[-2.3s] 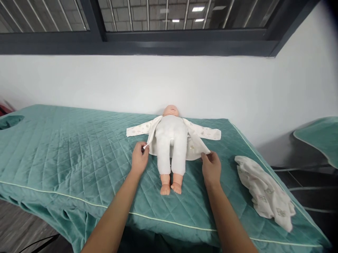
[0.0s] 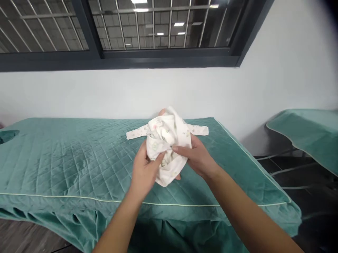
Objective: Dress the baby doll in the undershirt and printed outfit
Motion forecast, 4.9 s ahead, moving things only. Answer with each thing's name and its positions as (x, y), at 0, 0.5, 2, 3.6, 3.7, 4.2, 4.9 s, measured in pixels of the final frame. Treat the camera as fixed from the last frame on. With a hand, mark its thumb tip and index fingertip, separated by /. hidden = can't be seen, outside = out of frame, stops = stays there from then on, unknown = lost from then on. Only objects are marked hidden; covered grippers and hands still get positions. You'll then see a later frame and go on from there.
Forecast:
white printed baby pants: (168, 143) (160, 134) (152, 150) (172, 156) (167, 155) (168, 162) (169, 163)
left hand: (165, 149)/(159, 139) (164, 109)/(158, 104) (143, 113)/(153, 112) (174, 143)/(174, 138) (165, 137)/(167, 132) (171, 153)/(173, 147) (164, 143)/(169, 145)
right hand: (174, 146)/(171, 133) (186, 119)/(182, 102) (164, 120)/(163, 128) unknown

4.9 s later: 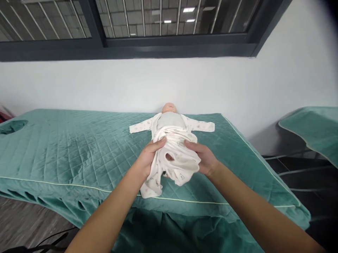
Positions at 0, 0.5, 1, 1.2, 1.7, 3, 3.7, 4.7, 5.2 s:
white printed baby pants: (173, 159) (177, 176) (179, 177) (180, 178) (181, 167) (166, 161) (173, 156) (171, 156) (174, 159)
baby doll: (171, 122) (171, 122) (171, 130) stops
left hand: (168, 137)/(174, 140) (181, 164)/(186, 165) (182, 165)/(185, 166) (186, 164)/(186, 166) (183, 157)/(186, 149) (165, 145)/(165, 140) (168, 150)/(168, 141) (171, 138)/(166, 137) (176, 147)/(175, 147)
right hand: (183, 139)/(170, 137) (185, 171)/(177, 166) (184, 169)/(182, 164) (185, 166)/(184, 162) (188, 155)/(186, 151) (169, 151)/(167, 148) (172, 141)/(171, 141) (169, 149)/(164, 140) (172, 141)/(169, 138)

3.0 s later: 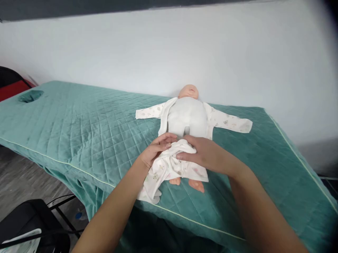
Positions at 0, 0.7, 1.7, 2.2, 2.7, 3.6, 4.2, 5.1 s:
white printed baby pants: (172, 167) (182, 162) (180, 161) (183, 167) (182, 166) (185, 183) (177, 182) (173, 169)
left hand: (173, 145)/(176, 137) (176, 153)/(179, 139) (185, 138)/(178, 134) (189, 152)/(187, 149) (188, 150)/(188, 145) (178, 184)/(177, 178) (166, 176)/(164, 176) (159, 155)/(160, 152)
right hand: (177, 154)/(177, 148) (185, 142)/(183, 139) (178, 152)/(174, 137) (186, 143)/(182, 135) (187, 143)/(178, 139) (178, 163)/(177, 153) (176, 163)/(182, 162) (181, 159)/(178, 156)

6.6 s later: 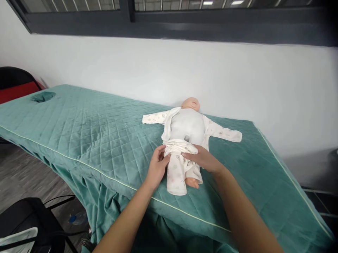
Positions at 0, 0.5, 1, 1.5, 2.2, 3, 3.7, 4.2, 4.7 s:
left hand: (170, 155)/(166, 146) (169, 159)/(167, 151) (167, 146)/(166, 143) (169, 159)/(166, 169) (163, 152)/(164, 154) (165, 147)/(168, 144) (169, 148)/(171, 145) (169, 153)/(171, 149) (167, 146)/(167, 145)
right hand: (181, 154)/(177, 146) (183, 159)/(178, 147) (182, 151)/(177, 144) (184, 148)/(180, 143) (180, 160)/(176, 149) (180, 151)/(177, 145) (188, 145)/(184, 146) (187, 151)/(184, 151) (188, 148)/(189, 149)

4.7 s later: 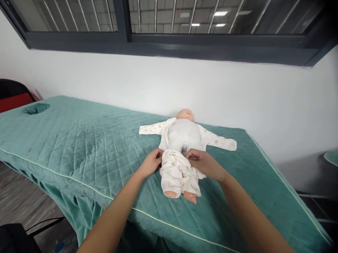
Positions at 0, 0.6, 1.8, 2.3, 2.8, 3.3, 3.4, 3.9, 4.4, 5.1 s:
white printed baby shirt: (205, 137) (205, 137) (207, 137) (210, 144) (208, 142) (205, 137) (205, 136) (209, 142) (211, 137) (211, 137)
left hand: (165, 158)/(165, 157) (164, 159)/(164, 157) (156, 141)/(156, 144) (154, 140)/(154, 145) (165, 134)/(162, 131) (157, 130)/(156, 130) (153, 130)/(152, 130) (145, 135)/(144, 132) (168, 144)/(168, 143) (170, 157)/(171, 157)
right hand: (186, 160)/(187, 161) (189, 148)/(189, 148) (200, 152)/(198, 151) unknown

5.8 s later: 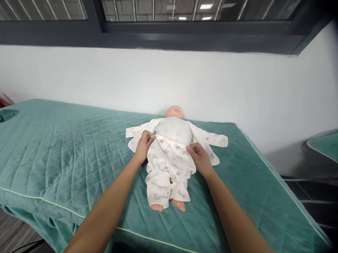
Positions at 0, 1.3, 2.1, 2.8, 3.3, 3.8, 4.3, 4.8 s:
left hand: (155, 136)/(151, 139) (158, 141)/(161, 139) (158, 144)/(162, 141) (166, 145)/(167, 137) (167, 145)/(169, 139) unknown
right hand: (186, 146)/(190, 151) (193, 151)/(195, 149) (188, 143)/(190, 140) (188, 144)/(189, 145) (185, 149)/(188, 145) unknown

